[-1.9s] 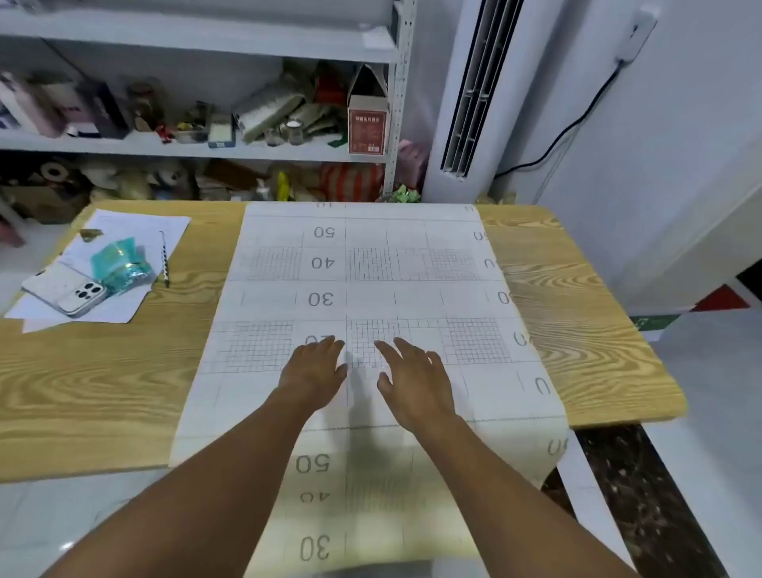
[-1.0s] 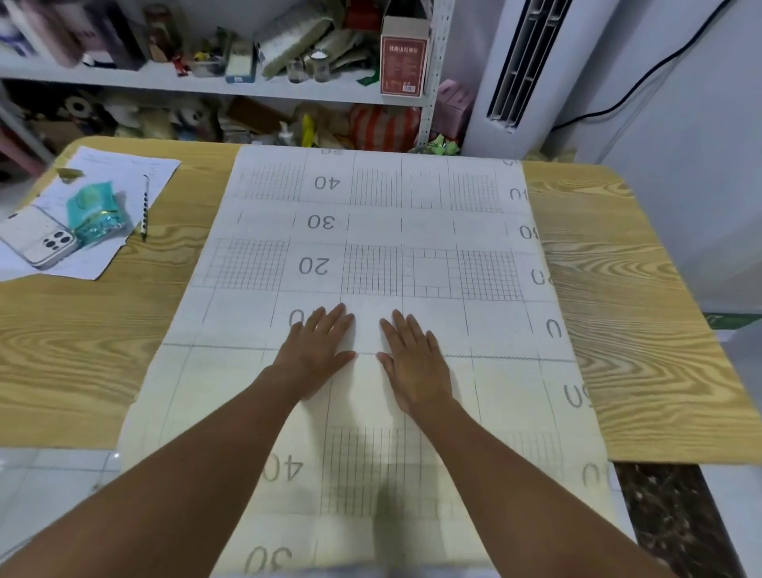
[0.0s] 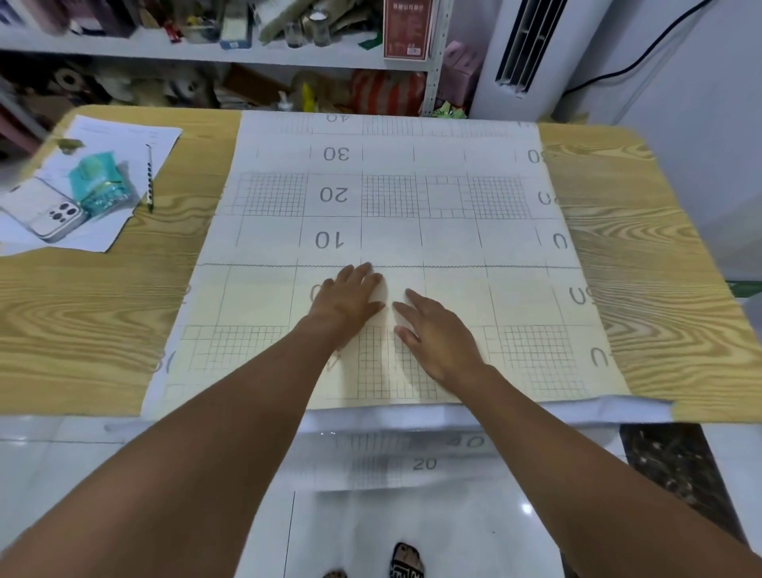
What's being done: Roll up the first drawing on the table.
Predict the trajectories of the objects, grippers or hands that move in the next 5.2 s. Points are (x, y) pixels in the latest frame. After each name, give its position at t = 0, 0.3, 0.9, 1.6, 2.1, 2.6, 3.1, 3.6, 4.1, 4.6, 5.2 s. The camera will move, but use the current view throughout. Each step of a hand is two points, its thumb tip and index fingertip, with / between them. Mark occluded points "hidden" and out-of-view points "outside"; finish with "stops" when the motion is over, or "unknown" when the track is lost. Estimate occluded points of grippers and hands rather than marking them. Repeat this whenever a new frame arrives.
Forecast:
grid-printed paper sheet with glossy white face: (388, 265) (382, 258) (386, 254) (394, 253) (389, 258) (389, 253) (388, 253) (385, 248) (382, 248) stops
left hand: (380, 300)/(376, 270) (371, 314)/(365, 284) (369, 306)/(370, 272) (380, 341)/(385, 325) (348, 389)/(365, 370) (355, 384)/(364, 349) (351, 353)/(351, 345) (338, 361)/(343, 341) (325, 361)/(337, 346) (322, 363)/(328, 336) (330, 336)/(333, 330)
right hand: (397, 324)/(395, 296) (389, 301)/(392, 275) (396, 359)/(395, 342) (397, 370)/(400, 353) (393, 365)/(390, 357) (413, 367)/(420, 360) (410, 357)/(414, 341) (417, 352)/(417, 346) (406, 348)/(410, 324) (405, 348)/(410, 346) (407, 359)/(414, 329)

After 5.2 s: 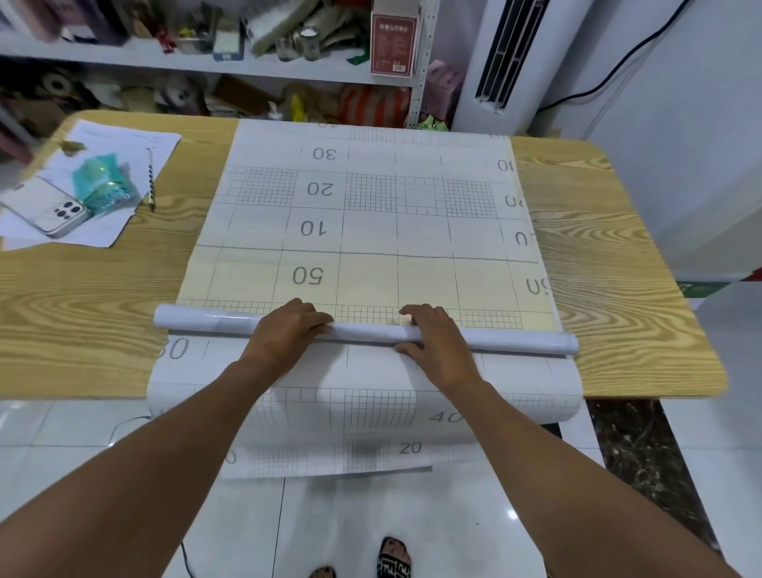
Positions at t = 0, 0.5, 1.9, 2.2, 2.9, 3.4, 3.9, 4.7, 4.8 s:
left hand: (325, 322)/(328, 317) (325, 345)/(331, 321) (320, 336)/(317, 325) (319, 342)/(315, 330) (316, 321)/(317, 315) (302, 349)/(312, 316) (311, 315)/(314, 307) stops
right hand: (395, 342)/(401, 315) (402, 334)/(405, 323) (394, 348)/(405, 315) (401, 335)/(413, 326) (398, 342)/(411, 306) (407, 323)/(413, 317) (402, 341)/(414, 317) (403, 325)/(412, 306) (398, 338)/(412, 315)

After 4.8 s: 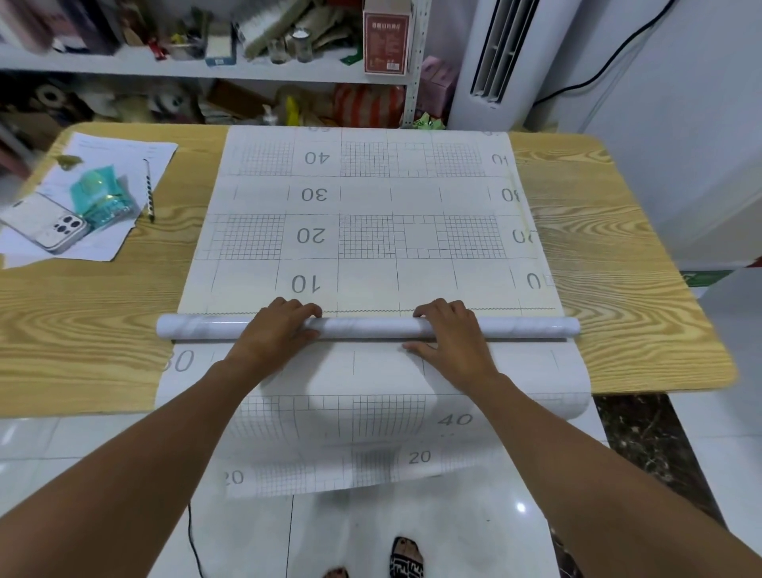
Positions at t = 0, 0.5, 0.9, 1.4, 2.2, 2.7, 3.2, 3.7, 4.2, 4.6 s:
left hand: (317, 328)/(317, 311) (304, 361)/(308, 325) (311, 341)/(311, 307) (321, 345)/(308, 324) (313, 326)/(309, 312) (310, 344)/(312, 304) (305, 338)/(307, 318) (314, 347)/(315, 301) (310, 337)/(308, 317) (313, 341)/(310, 301)
right hand: (403, 343)/(417, 318) (413, 325)/(415, 317) (405, 335)/(418, 316) (408, 339)/(414, 312) (406, 345)/(420, 311) (420, 332)/(426, 323) (401, 351)/(412, 322) (406, 340)/(411, 320) (398, 350)/(409, 319) (403, 339)/(411, 316)

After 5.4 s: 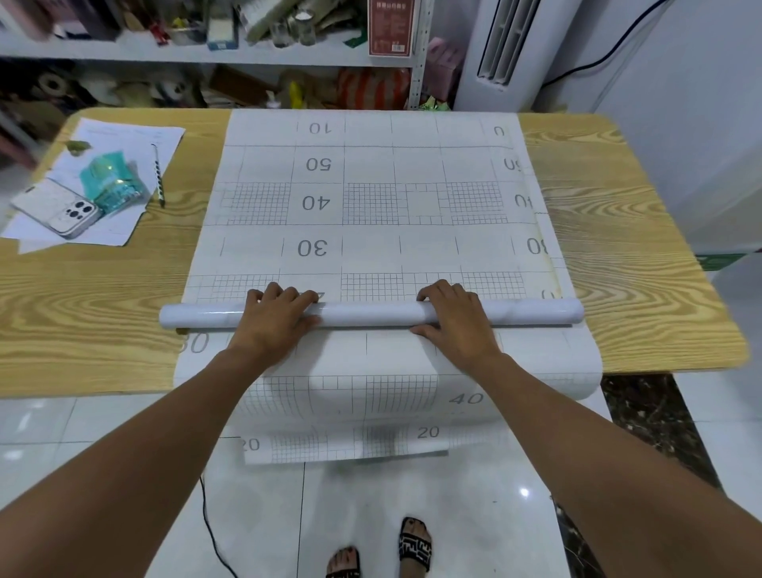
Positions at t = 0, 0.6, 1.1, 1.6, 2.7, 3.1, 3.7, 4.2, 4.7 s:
left hand: (319, 311)/(314, 292) (315, 325)/(312, 293) (310, 314)/(307, 297) (317, 321)/(305, 303) (313, 326)/(307, 295) (314, 312)/(310, 290) (312, 330)/(305, 297) (309, 313)/(305, 298) (308, 305)/(306, 283)
right hand: (410, 328)/(421, 301) (414, 312)/(415, 289) (405, 318)/(415, 296) (411, 307)/(417, 296) (409, 308)/(419, 295) (403, 315)/(419, 291) (410, 307)/(418, 294) (406, 310)/(414, 286) (410, 301)/(416, 295)

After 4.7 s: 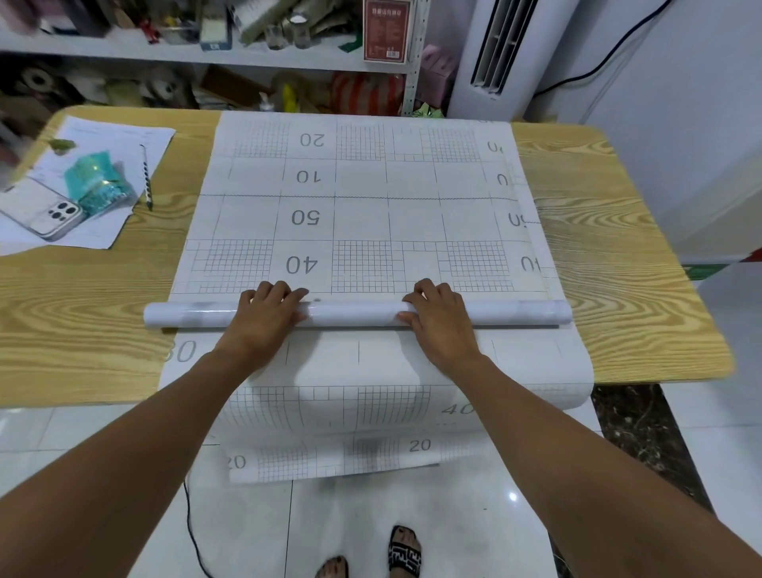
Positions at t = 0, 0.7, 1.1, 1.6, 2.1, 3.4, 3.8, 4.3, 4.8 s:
grid-printed paper sheet with glossy white face: (360, 229) (360, 228) (362, 231) (361, 231) (364, 228) (365, 210) (362, 204) (365, 206) (366, 213)
left hand: (299, 313)/(298, 291) (284, 320)/(293, 307) (304, 318)/(301, 292) (300, 332)/(300, 305) (301, 324)/(303, 295) (306, 322)/(306, 287) (290, 331)/(301, 308) (301, 332)/(302, 308) (302, 308)/(305, 290)
right hand: (403, 310)/(409, 303) (395, 323)/(405, 300) (402, 315)/(407, 294) (401, 315)/(408, 301) (403, 320)/(408, 300) (407, 309)/(407, 285) (411, 323)/(415, 302) (410, 309)/(413, 287) (407, 323)/(417, 310)

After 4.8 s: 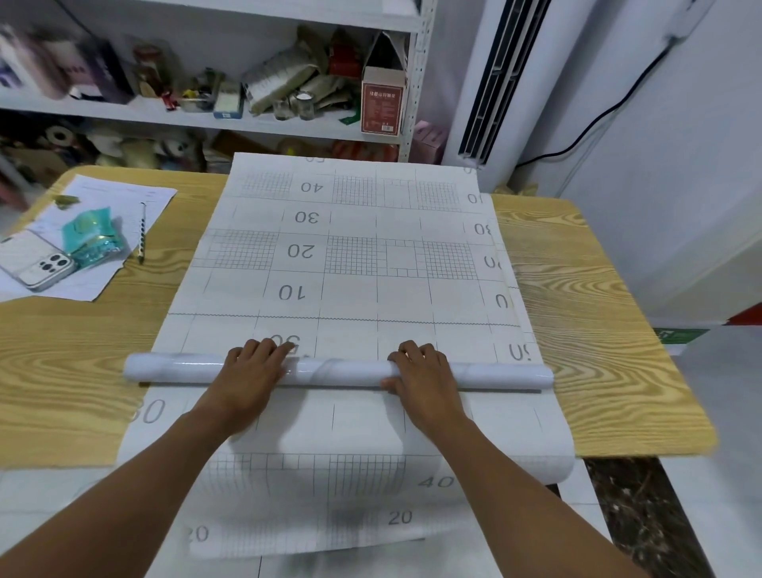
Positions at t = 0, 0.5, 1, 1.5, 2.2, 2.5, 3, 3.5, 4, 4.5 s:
grid-printed paper sheet with glossy white face: (348, 277) (345, 276) (348, 273) (355, 271) (343, 264) (341, 262) (346, 263) stops
left hand: (278, 368)/(283, 350) (267, 389)/(278, 361) (287, 368)/(292, 332) (303, 362)/(301, 337) (295, 361)/(297, 329) (290, 351)/(296, 321) (295, 348)/(294, 318) (297, 337)/(297, 317) (287, 332)/(294, 309) (297, 350)/(295, 323)
right hand: (385, 386)/(396, 373) (378, 380)/(393, 356) (385, 375)/(395, 359) (396, 359)/(398, 348) (392, 352)/(395, 339) (377, 356)/(392, 328) (384, 344)/(393, 333) (380, 334)/(393, 323) (383, 349)/(391, 323) (390, 337)/(399, 331)

